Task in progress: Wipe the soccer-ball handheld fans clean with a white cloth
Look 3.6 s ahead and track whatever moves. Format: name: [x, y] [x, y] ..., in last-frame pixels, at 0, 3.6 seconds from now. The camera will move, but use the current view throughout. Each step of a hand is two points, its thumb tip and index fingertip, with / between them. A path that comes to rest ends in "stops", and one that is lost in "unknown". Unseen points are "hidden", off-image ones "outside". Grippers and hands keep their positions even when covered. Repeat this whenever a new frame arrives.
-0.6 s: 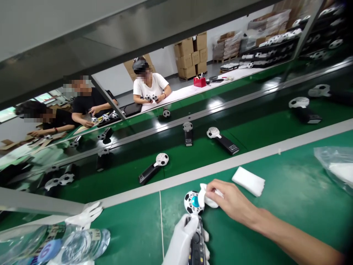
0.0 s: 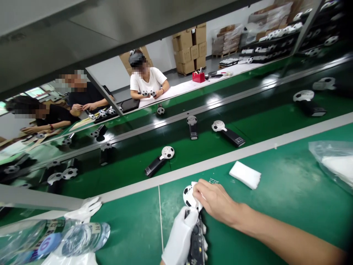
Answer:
white wiping cloth: [197, 195] [239, 166]
soccer-ball handheld fan: [192, 126] [182, 154]
left hand: [196, 207]/[196, 214] [185, 146]/[185, 152]
right hand: [198, 193]/[198, 200] [232, 139]/[227, 138]

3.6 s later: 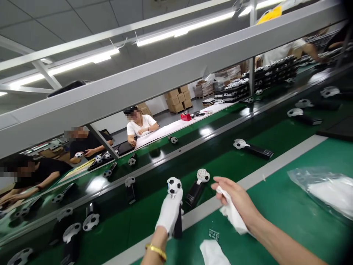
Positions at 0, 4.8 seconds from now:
soccer-ball handheld fan: [175, 202] [222, 162]
soccer-ball handheld fan: [130, 189] [174, 168]
left hand: [179, 191]/[180, 197] [177, 173]/[176, 169]

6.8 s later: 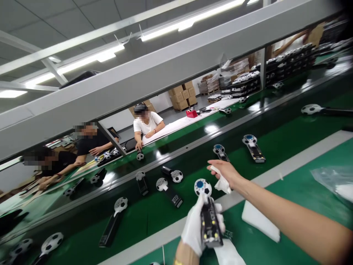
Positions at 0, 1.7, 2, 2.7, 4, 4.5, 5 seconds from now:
white wiping cloth: [222, 182] [268, 205] [278, 220] [278, 223] hidden hidden [310, 236]
soccer-ball handheld fan: [207, 210] [266, 141] stops
soccer-ball handheld fan: [168, 191] [173, 221] [173, 217] [197, 212] [195, 205] [208, 179] [211, 168]
soccer-ball handheld fan: [173, 174] [216, 202] [228, 206] [242, 208] hidden hidden [253, 219]
left hand: [207, 197]/[211, 199] [177, 214]/[178, 207] [181, 217]/[178, 208] [194, 218]/[195, 200] [189, 194]/[198, 187] [207, 169]/[209, 174] [255, 257]/[227, 200]
right hand: [209, 165]/[207, 163] [221, 174]/[234, 198] [239, 200]/[235, 204] [267, 233]/[242, 203] unknown

